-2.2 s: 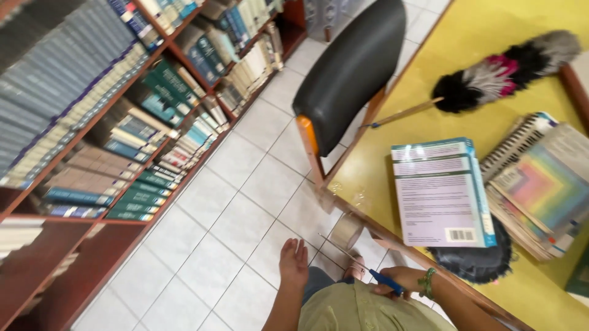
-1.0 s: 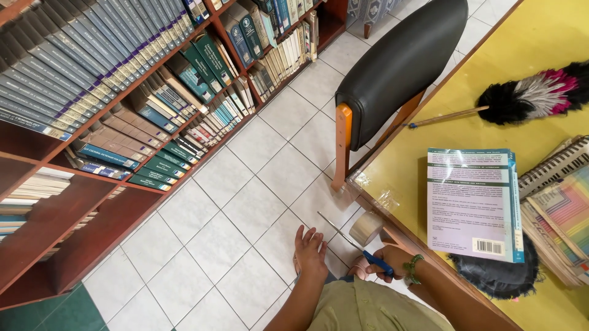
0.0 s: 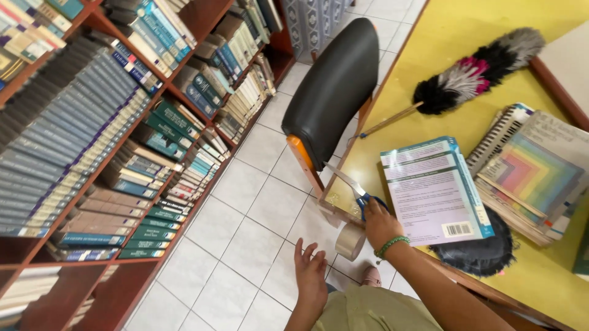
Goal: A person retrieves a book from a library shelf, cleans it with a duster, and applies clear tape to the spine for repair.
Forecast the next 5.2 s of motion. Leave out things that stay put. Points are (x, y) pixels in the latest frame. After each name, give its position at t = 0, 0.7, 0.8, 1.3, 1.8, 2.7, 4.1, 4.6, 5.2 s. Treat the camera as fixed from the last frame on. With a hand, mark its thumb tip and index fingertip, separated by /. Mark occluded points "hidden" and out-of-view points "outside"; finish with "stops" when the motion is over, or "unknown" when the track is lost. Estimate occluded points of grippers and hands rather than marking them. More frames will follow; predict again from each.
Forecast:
lavender and teal paperback book: (434, 193) (433, 194) (433, 195) (429, 191) (429, 182) (412, 188) (425, 187) (414, 189) (412, 190)
piece of clear tape: hidden (498, 225) (505, 221) hidden hidden (442, 214) (438, 219) (422, 218) (417, 216)
left hand: (320, 254)/(301, 241) (423, 237)/(408, 210) (417, 235)/(408, 214) (417, 244)/(423, 218) (433, 244)/(422, 200) (430, 246)/(424, 205) (427, 245)/(426, 213) (416, 245)/(414, 216) (414, 246)/(412, 217)
right hand: (367, 224)/(365, 207) (498, 228)/(497, 229) (520, 224)/(519, 226) (469, 222)/(502, 189) (439, 220)/(475, 187) (458, 217)/(449, 216) (454, 219)/(449, 220) (434, 215)/(433, 218) (428, 215)/(428, 219)

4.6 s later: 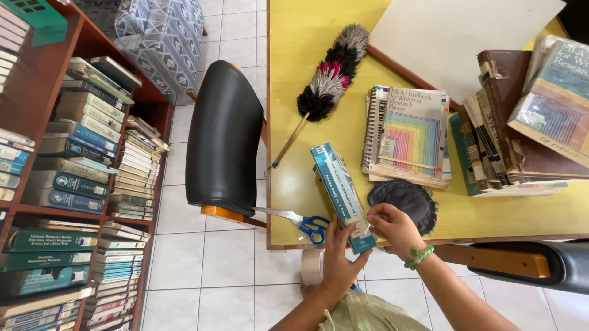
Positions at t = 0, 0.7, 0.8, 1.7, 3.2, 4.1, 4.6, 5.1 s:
left hand: (369, 250)/(355, 226) (368, 252)/(353, 228) (368, 252)/(353, 228) (367, 252)/(356, 227) (365, 252)/(363, 238) stops
right hand: (369, 216)/(369, 219) (364, 218)/(366, 222) (364, 218)/(365, 222) (360, 228)/(362, 210) (357, 229)/(355, 191) (363, 218)/(362, 224) (367, 223)/(366, 213) (361, 217)/(357, 202)

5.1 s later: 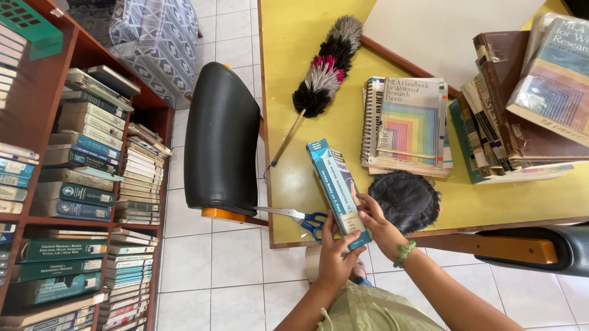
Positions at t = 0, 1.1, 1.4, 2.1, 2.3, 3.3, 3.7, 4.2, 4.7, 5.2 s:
blue-handled scissors: (302, 217) (302, 217) (302, 217) (302, 217) (302, 217) (318, 226) (348, 235) (357, 257) (349, 270) (332, 289)
lavender and teal paperback book: (339, 193) (339, 191) (346, 189) (406, 129) (397, 156) stops
piece of clear tape: hidden hidden hidden hidden hidden (277, 256) (279, 256) (277, 268) (275, 282) (274, 298)
left hand: (362, 247)/(359, 235) (366, 247)/(365, 239) (369, 251)/(371, 230) (287, 266)/(296, 270) (277, 273)/(278, 272) (273, 257)/(278, 255) (281, 257)/(280, 257) (283, 280)/(268, 265) (280, 289)/(277, 292) (282, 297)/(264, 288)
right hand: (360, 211)/(356, 196) (335, 221)/(353, 186) (364, 203)/(370, 179) (432, 149)/(446, 144) (416, 156)/(431, 137) (339, 242)/(328, 236) (365, 252)/(358, 251) (375, 270)/(372, 269) (369, 272)/(369, 275) (348, 290)/(355, 290)

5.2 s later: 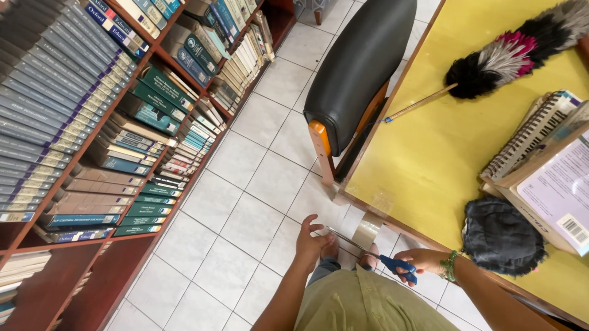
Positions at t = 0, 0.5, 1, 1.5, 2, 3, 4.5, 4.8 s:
blue-handled scissors: (378, 258) (369, 253) (369, 252) (370, 252) (370, 253) (414, 185) (427, 183) (427, 183)
lavender and teal paperback book: (558, 190) (558, 190) (558, 190) (558, 190) (558, 190) (558, 190) outside (571, 181)
piece of clear tape: (323, 231) (322, 238) (320, 239) (323, 238) (324, 237) hidden outside outside
left hand: (332, 235)/(318, 218) (322, 232)/(319, 232) (319, 231)/(317, 233) (317, 231)/(316, 234) (318, 230)/(317, 234) (335, 230)/(331, 226) (561, 201)/(550, 208) (529, 171)/(522, 187)
right hand: (394, 269)/(399, 273) (385, 267)/(384, 267) (384, 265)/(383, 266) (385, 266)/(382, 266) (385, 266)/(383, 267) (427, 211)/(430, 202) outside outside

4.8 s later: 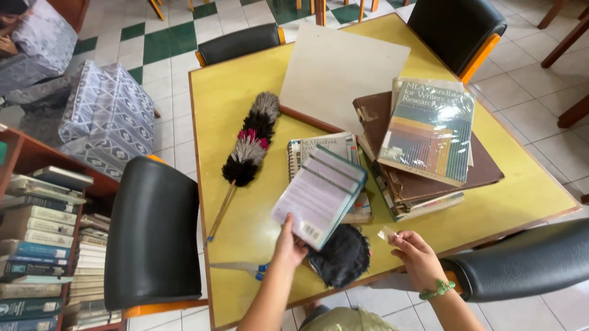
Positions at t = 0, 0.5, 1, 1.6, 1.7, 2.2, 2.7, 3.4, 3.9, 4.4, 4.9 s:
piece of clear tape: (385, 234) (380, 220) (382, 222) (378, 218) (377, 217) (375, 218) (380, 209) stops
left hand: (290, 214)/(301, 223) (276, 193)/(280, 201) (291, 186)/(278, 190) (383, 217)/(373, 213) (383, 209)/(373, 212) (375, 213)/(374, 213) (382, 200)/(381, 198) (387, 202)/(383, 200) stops
right hand: (399, 239)/(397, 241) (388, 226)/(389, 229) (386, 227)/(387, 228) (380, 225)/(380, 223) (383, 222)/(383, 220) (380, 222)/(380, 220) (379, 213)/(382, 210) stops

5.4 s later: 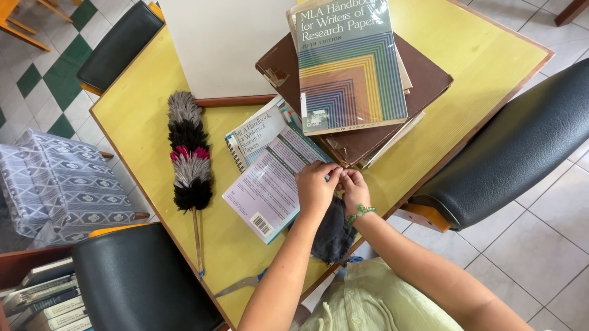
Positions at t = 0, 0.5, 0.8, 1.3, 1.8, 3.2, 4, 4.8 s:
left hand: (340, 169)/(337, 167) (338, 170)/(336, 165) (337, 170)/(335, 165) (335, 168)/(333, 164) (333, 170)/(326, 165) (324, 171)/(331, 168) (333, 179)/(331, 169) (255, 187)/(248, 178)
right hand: (342, 172)/(340, 173) (335, 183)/(344, 172) (340, 171)/(343, 166) (340, 169)/(343, 168) (341, 169)/(343, 169) (340, 170)/(342, 167) (336, 176)/(343, 164) (350, 177)/(351, 165)

